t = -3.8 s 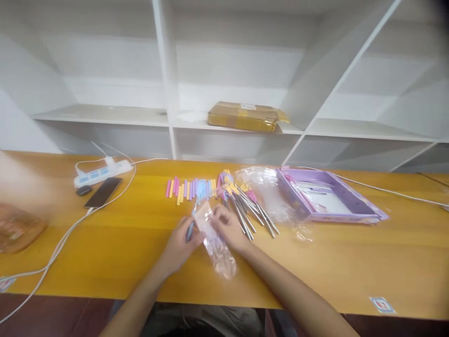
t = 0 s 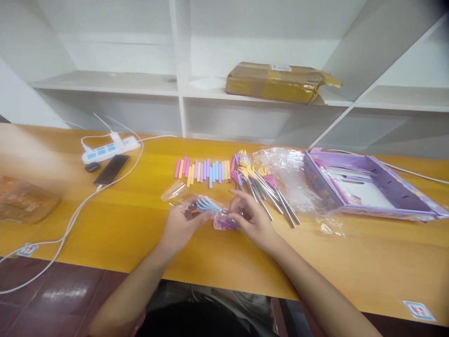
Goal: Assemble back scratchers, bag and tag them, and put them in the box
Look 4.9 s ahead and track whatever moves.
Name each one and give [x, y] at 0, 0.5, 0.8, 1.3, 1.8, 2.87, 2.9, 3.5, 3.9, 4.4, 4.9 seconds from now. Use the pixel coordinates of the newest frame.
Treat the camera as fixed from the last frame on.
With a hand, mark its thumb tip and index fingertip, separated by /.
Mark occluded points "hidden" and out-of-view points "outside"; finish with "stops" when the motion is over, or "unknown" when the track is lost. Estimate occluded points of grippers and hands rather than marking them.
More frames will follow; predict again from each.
blue back scratcher: [222, 211] [204, 202] [196, 206] [178, 201] [186, 193] [204, 189] [204, 189] [210, 187] [211, 190] [215, 201] [214, 186]
clear plastic sleeve bag: [180, 196] [165, 190] [169, 194] [160, 191] [176, 183] [201, 183] [200, 183] [204, 173] [207, 181] [213, 197] [210, 181]
left hand: [213, 211]/[209, 205] [196, 199]/[194, 199] [214, 209]/[214, 211] [218, 215]/[221, 216] [221, 219]/[221, 220] [217, 218]/[223, 216] [220, 221]/[224, 214] [221, 224]/[223, 234] [220, 228]/[219, 237] [225, 227]/[226, 241] [224, 225]/[225, 233]
right hand: [229, 213]/[228, 193] [225, 211]/[223, 221] [220, 220]/[216, 225] [219, 221]/[220, 226] [223, 224]/[219, 218] [220, 225]/[220, 218] [220, 225]/[220, 218] [223, 224]/[229, 215] [222, 223]/[230, 214] [224, 221]/[231, 210] [224, 217]/[229, 210]

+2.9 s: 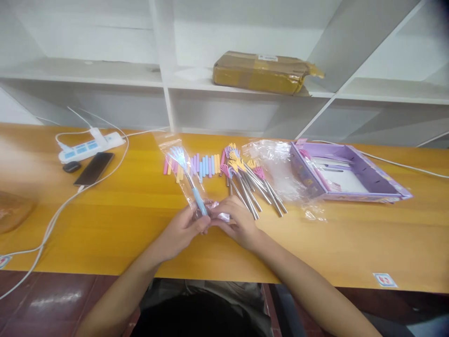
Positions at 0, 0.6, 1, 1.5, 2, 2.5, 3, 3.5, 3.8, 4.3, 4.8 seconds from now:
blue back scratcher: [192, 185] [198, 183] [199, 185] [204, 196] [202, 181] [203, 182] [205, 187] [203, 193] [205, 189] [179, 223] [180, 225]
clear plastic sleeve bag: [188, 179] [192, 168] [195, 177] [201, 192] [198, 176] [198, 171] [201, 177] [198, 180] [203, 180] [176, 219] [177, 222]
left hand: [208, 216]/[214, 208] [211, 220]/[213, 229] [209, 223]/[209, 232] [215, 222]/[216, 235] [213, 220]/[215, 228] [213, 219]/[214, 216] [214, 219]/[217, 218] [215, 230]/[208, 236] [210, 222]/[209, 218] [158, 183]/[157, 179] [153, 183]/[151, 185]
right hand: [209, 220]/[209, 213] [212, 219]/[218, 209] [212, 218]/[219, 208] [213, 217]/[219, 205] [213, 212]/[218, 204] [212, 216]/[217, 212] [211, 218]/[217, 225] [217, 224]/[220, 241] [212, 220]/[214, 231] [193, 255]/[198, 248] [217, 215]/[225, 208]

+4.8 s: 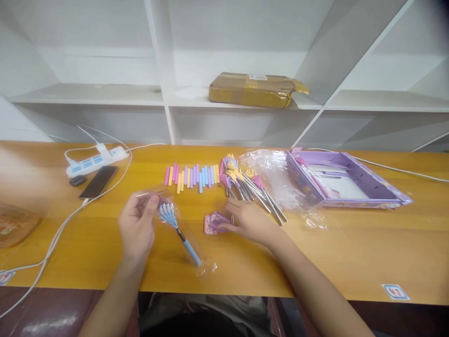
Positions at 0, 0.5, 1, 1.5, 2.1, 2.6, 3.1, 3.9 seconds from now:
blue back scratcher: [180, 235] [200, 266] [197, 282] [195, 289] [197, 289] stops
clear plastic sleeve bag: [178, 232] [199, 258] [197, 271] [196, 277] [197, 278] [199, 278] stops
pink and purple tag card: [220, 221] [220, 218] [217, 216] [207, 226] [209, 224] [211, 217] [210, 219] [208, 227]
left hand: [156, 195]/[153, 197] [193, 214]/[191, 210] [201, 224]/[202, 217] [197, 218]/[196, 220] [200, 223]/[198, 225] [200, 222]/[203, 224] [196, 220]/[208, 224] [194, 218]/[205, 217]
right hand: [218, 226]/[225, 218] [224, 224]/[228, 218] [226, 220]/[230, 217] [209, 240]/[210, 239] [214, 224]/[214, 214] [216, 220]/[216, 210] [218, 218]/[213, 209] [219, 224]/[208, 216]

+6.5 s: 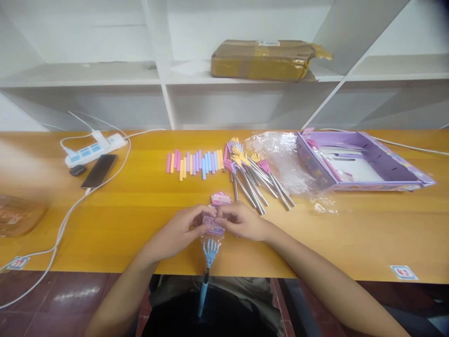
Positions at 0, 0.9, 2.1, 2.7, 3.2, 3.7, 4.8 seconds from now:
blue back scratcher: [206, 276] [209, 277] [326, 164] [324, 165] [326, 164] hidden hidden
clear plastic sleeve bag: [208, 266] [211, 267] [320, 156] [320, 158] [318, 155] hidden hidden
pink and purple tag card: [214, 227] [215, 231] [304, 130] [309, 131] [299, 121] hidden hidden
left hand: [214, 226]/[218, 219] [210, 231]/[219, 217] [190, 203]/[196, 189] [199, 212]/[205, 196] [201, 213]/[210, 201] [194, 192]/[203, 189] [167, 162]/[162, 159]
right hand: [214, 221]/[223, 227] [219, 238]/[216, 241] [325, 128]/[327, 127] [318, 159]/[318, 155] [325, 145]/[327, 144] [272, 157]/[269, 160] [271, 171]/[277, 177]

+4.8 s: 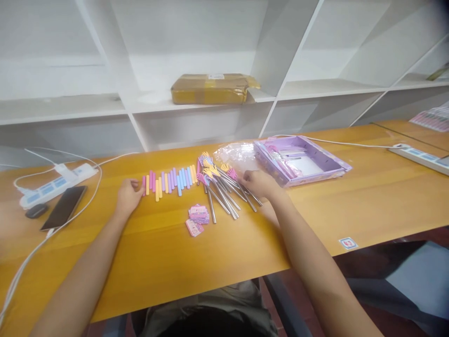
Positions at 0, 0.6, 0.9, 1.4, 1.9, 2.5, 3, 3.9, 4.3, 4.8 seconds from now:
pink handle grip: [144, 185] [122, 195] [177, 236] [183, 252] [190, 260] [186, 264] [185, 262] [189, 262] [190, 268] [194, 284]
telescopic metal rod with pink claw: [248, 190] [248, 196] [234, 234] [223, 242] [227, 254] [228, 251] [230, 256] [220, 255] [222, 258] [219, 278]
left hand: [143, 186]/[138, 184] [127, 191]/[128, 206] [176, 243]/[182, 248] [177, 256]/[187, 245] [181, 264]/[190, 258] [177, 265]/[184, 262] [174, 262]/[183, 258] [175, 268]/[179, 262] [177, 275]/[181, 270] [181, 287]/[183, 284]
right hand: [239, 179]/[245, 184] [244, 174]/[252, 181] [247, 208]/[244, 215] [233, 232]/[237, 242] [238, 238]/[241, 252] [238, 236]/[242, 250] [236, 246]/[241, 255] [248, 236]/[246, 246] [248, 239]/[242, 251] [244, 267]/[235, 279]

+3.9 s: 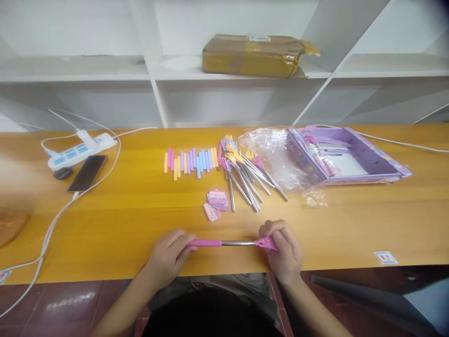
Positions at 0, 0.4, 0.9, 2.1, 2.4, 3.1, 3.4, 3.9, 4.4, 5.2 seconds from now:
pink handle grip: [206, 243] [207, 249] [209, 264] [201, 238] [175, 233] [114, 221] [115, 216] [103, 219] [117, 223] [205, 247]
telescopic metal rod with pink claw: [244, 243] [246, 247] [243, 267] [228, 237] [225, 254] [232, 218] [237, 210] [224, 212] [237, 215] [234, 242]
left hand: [193, 247]/[196, 242] [196, 255]/[198, 249] [199, 266]/[199, 262] [197, 244]/[196, 238] [205, 258]/[211, 250] [105, 221]/[118, 218] [112, 221]/[121, 214] [101, 219]/[99, 212] [105, 226]/[112, 219] [175, 245]/[193, 238]
right hand: [276, 229]/[270, 238] [276, 233]/[266, 243] [270, 261]/[259, 270] [242, 241]/[234, 237] [240, 253]/[232, 248] [347, 214]/[343, 217] [351, 210]/[354, 209] [340, 215]/[333, 209] [351, 218]/[342, 213] [265, 237]/[253, 235]

